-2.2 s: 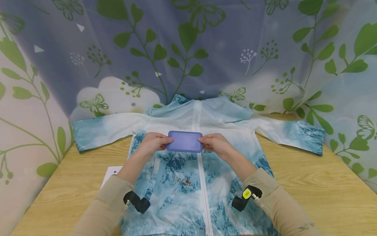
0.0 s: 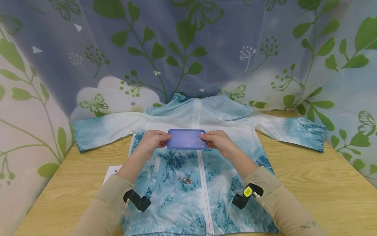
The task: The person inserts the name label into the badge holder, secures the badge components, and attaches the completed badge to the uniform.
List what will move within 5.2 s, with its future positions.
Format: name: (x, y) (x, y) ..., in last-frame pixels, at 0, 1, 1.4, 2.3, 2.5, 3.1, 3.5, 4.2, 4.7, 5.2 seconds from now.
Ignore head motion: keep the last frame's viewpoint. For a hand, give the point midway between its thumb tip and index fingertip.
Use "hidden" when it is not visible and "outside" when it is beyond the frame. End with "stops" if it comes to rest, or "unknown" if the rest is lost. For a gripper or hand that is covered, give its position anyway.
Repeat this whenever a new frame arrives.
purple badge holder frame with clear window: (188, 140) (190, 140) (191, 139) (192, 139) (193, 139) (194, 140) (195, 141) (195, 141) (197, 141) (201, 140)
purple badge back cover: (184, 139) (184, 139) (184, 139) (183, 139) (183, 139) (182, 140) (182, 141) (181, 141) (178, 142) (173, 140)
left hand: (172, 136) (173, 137) (172, 136) (171, 137) (171, 137) (170, 136) (170, 138) (169, 138) (166, 138) (162, 137)
right hand: (200, 137) (201, 138) (202, 137) (203, 137) (203, 137) (205, 137) (205, 138) (205, 139) (206, 138) (211, 138)

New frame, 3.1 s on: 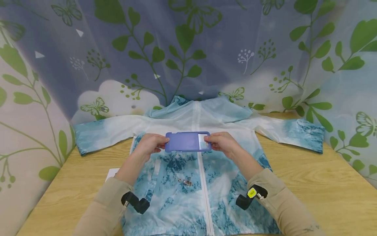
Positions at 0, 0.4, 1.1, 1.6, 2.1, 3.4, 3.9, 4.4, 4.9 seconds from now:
purple badge holder frame with clear window: (194, 142) (194, 143) (195, 143) (197, 143) (201, 142) stops
purple badge back cover: (182, 142) (181, 143) (181, 143) (178, 143) (173, 142) (156, 149) (154, 159) (153, 162) (153, 162)
left hand: (170, 138) (170, 140) (169, 140) (166, 140) (162, 139) (147, 145) (145, 154) (144, 158) (142, 158)
right hand: (204, 139) (204, 140) (205, 141) (206, 140) (210, 140) stops

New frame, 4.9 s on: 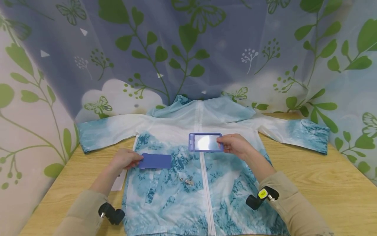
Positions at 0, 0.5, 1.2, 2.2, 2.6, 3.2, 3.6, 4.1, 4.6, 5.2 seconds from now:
white printed name card: (119, 182) (119, 182) (119, 182) (117, 179) (116, 179) (116, 179) (116, 178) (116, 178) (118, 170) (119, 161)
left hand: (145, 157) (137, 151) (117, 160) (120, 167) (119, 169) (118, 169) (119, 170) (117, 166) (114, 160) (115, 150)

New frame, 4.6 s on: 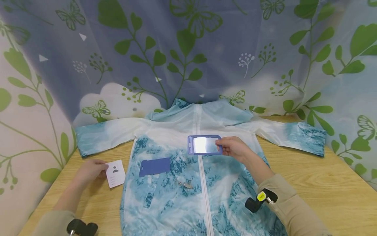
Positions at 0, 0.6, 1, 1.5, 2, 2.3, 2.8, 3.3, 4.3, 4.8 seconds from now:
white printed name card: (115, 174) (116, 164) (126, 159) (139, 153) (143, 153) (148, 149) (157, 145) (168, 143) (186, 145) (188, 146)
left hand: (111, 164) (113, 154) (121, 148) (133, 145) (140, 146) (143, 146) (151, 143) (161, 138) (180, 138) (181, 138)

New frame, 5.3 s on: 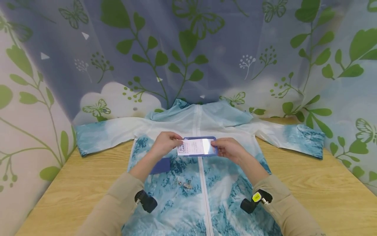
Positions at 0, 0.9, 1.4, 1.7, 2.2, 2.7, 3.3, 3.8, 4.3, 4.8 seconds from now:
white printed name card: (190, 147) (194, 148) (195, 147) (194, 147) (198, 147) (198, 147) (200, 146) (202, 147) stops
left hand: (183, 140) (186, 139) (184, 141) (183, 144) (184, 146) (185, 146) (179, 144) (168, 148) (155, 154) (149, 159)

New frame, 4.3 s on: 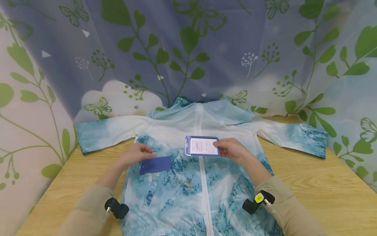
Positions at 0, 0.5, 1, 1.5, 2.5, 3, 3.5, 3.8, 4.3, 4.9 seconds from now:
purple badge back cover: (156, 165) (156, 165) (157, 166) (158, 167) (158, 167) (157, 164) (158, 156) (162, 153) (167, 148) (169, 147)
left hand: (156, 152) (149, 158) (150, 161) (149, 163) (149, 161) (147, 156) (148, 147) (150, 145) (154, 140) (158, 137)

